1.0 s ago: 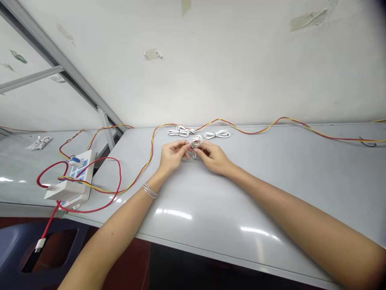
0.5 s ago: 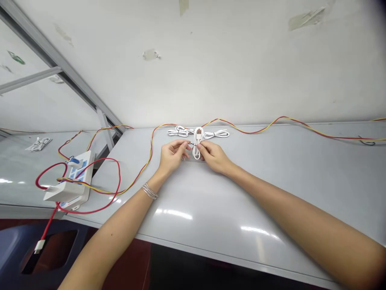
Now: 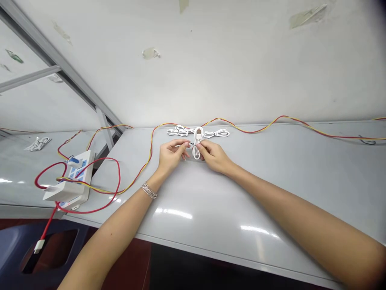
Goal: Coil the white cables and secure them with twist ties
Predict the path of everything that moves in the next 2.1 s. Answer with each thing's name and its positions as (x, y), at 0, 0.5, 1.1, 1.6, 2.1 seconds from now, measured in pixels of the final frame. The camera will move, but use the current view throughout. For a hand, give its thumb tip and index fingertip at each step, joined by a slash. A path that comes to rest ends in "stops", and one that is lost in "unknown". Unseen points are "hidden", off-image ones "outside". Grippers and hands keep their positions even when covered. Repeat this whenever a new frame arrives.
left hand: (191, 143)/(189, 143) (191, 144)/(191, 144) (195, 148)/(193, 149) (196, 151)/(194, 149) (196, 152)/(194, 150)

